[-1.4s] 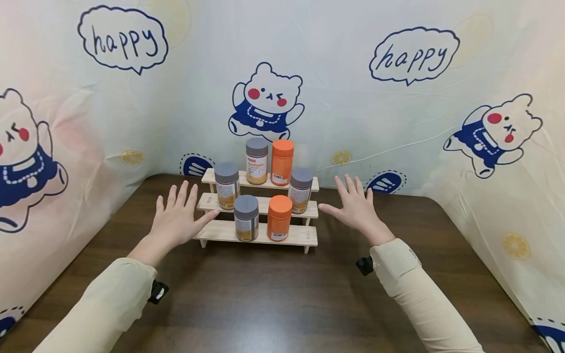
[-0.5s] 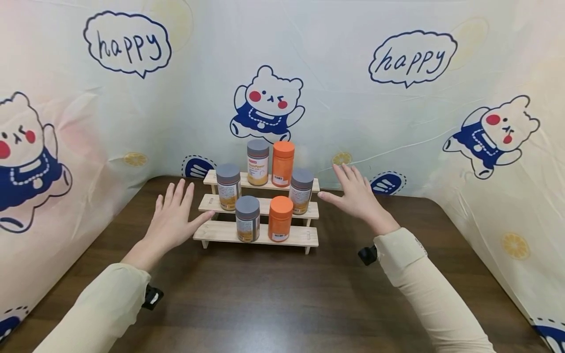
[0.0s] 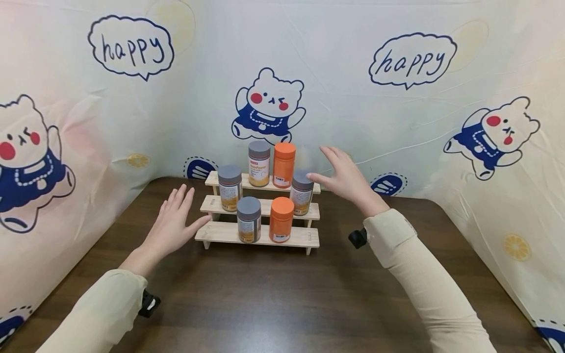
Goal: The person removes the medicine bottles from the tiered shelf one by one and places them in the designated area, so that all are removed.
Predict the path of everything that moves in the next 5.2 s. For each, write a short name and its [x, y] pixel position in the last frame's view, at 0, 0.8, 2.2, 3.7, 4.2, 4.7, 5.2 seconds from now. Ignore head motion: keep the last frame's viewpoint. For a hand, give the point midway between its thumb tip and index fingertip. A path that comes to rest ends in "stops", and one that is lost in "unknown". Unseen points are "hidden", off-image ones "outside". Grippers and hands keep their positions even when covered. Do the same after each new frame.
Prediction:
orange medicine bottle: [283, 166] [283, 166] [283, 166] [297, 155] [323, 152] [343, 167] [347, 186]
right hand: [305, 160] [282, 148] [273, 151] [291, 140] [318, 137] [339, 153] [342, 175]

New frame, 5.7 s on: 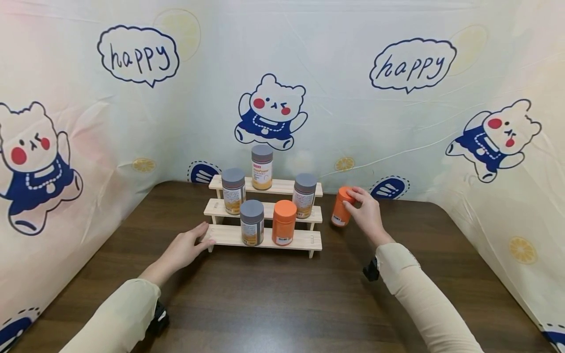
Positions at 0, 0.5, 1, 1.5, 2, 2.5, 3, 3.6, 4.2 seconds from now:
right hand: [338, 197] [335, 203] [336, 205] [335, 205] [338, 195] [335, 164] [305, 146] [263, 149] [248, 155]

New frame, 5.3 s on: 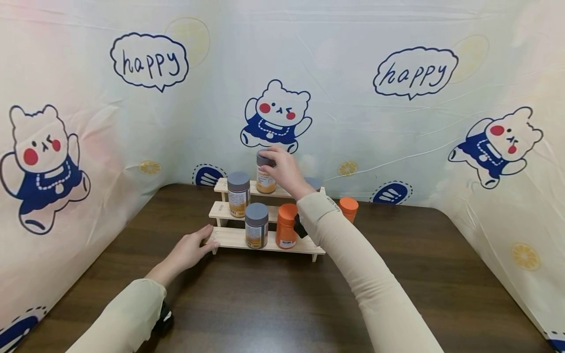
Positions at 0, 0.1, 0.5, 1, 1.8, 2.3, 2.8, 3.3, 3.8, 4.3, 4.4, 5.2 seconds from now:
gray-capped bottle with red logo: [266, 172] [266, 172] [266, 172] [272, 169] [297, 150] [327, 150] [357, 160] [374, 176] [379, 199] [371, 215] [369, 216] [367, 220]
right hand: [251, 160] [251, 160] [252, 160] [258, 155] [286, 136] [321, 134] [352, 145] [370, 162] [374, 186] [365, 203] [364, 205] [361, 212]

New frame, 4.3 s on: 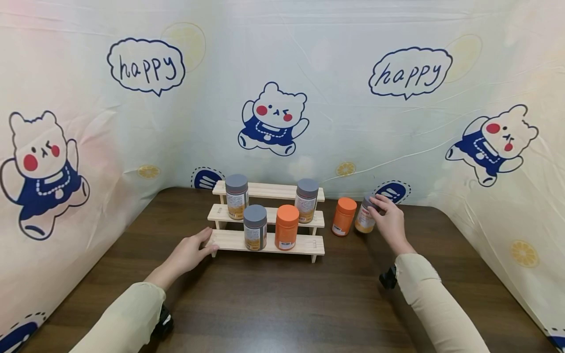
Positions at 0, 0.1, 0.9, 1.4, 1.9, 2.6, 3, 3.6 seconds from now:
right hand: [362, 203] [361, 205] [358, 212] [359, 212] [355, 192] [326, 180] [307, 182] [297, 190]

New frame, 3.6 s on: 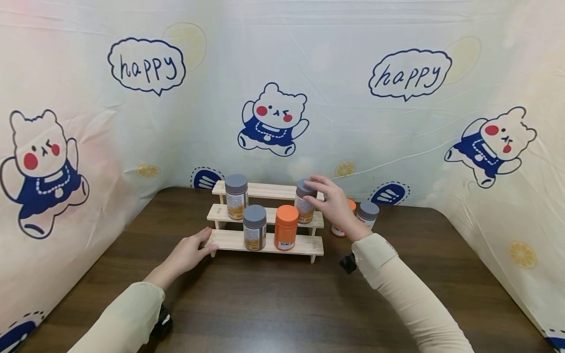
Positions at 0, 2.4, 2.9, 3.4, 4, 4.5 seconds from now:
gray-capped bottle with white-yellow label: [305, 201] [333, 188] [356, 185] [376, 186] [393, 193] [397, 203]
right hand: [296, 191] [329, 177] [355, 172] [377, 173] [395, 179] [398, 190]

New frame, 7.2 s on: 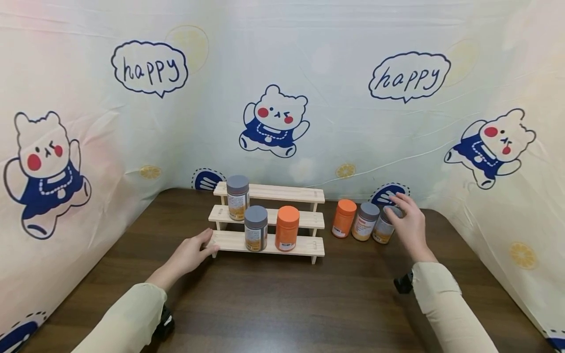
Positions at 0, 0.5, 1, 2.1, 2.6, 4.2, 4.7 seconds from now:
right hand: [380, 203] [351, 185] [310, 179] [241, 184] [225, 187] [223, 188] [232, 179]

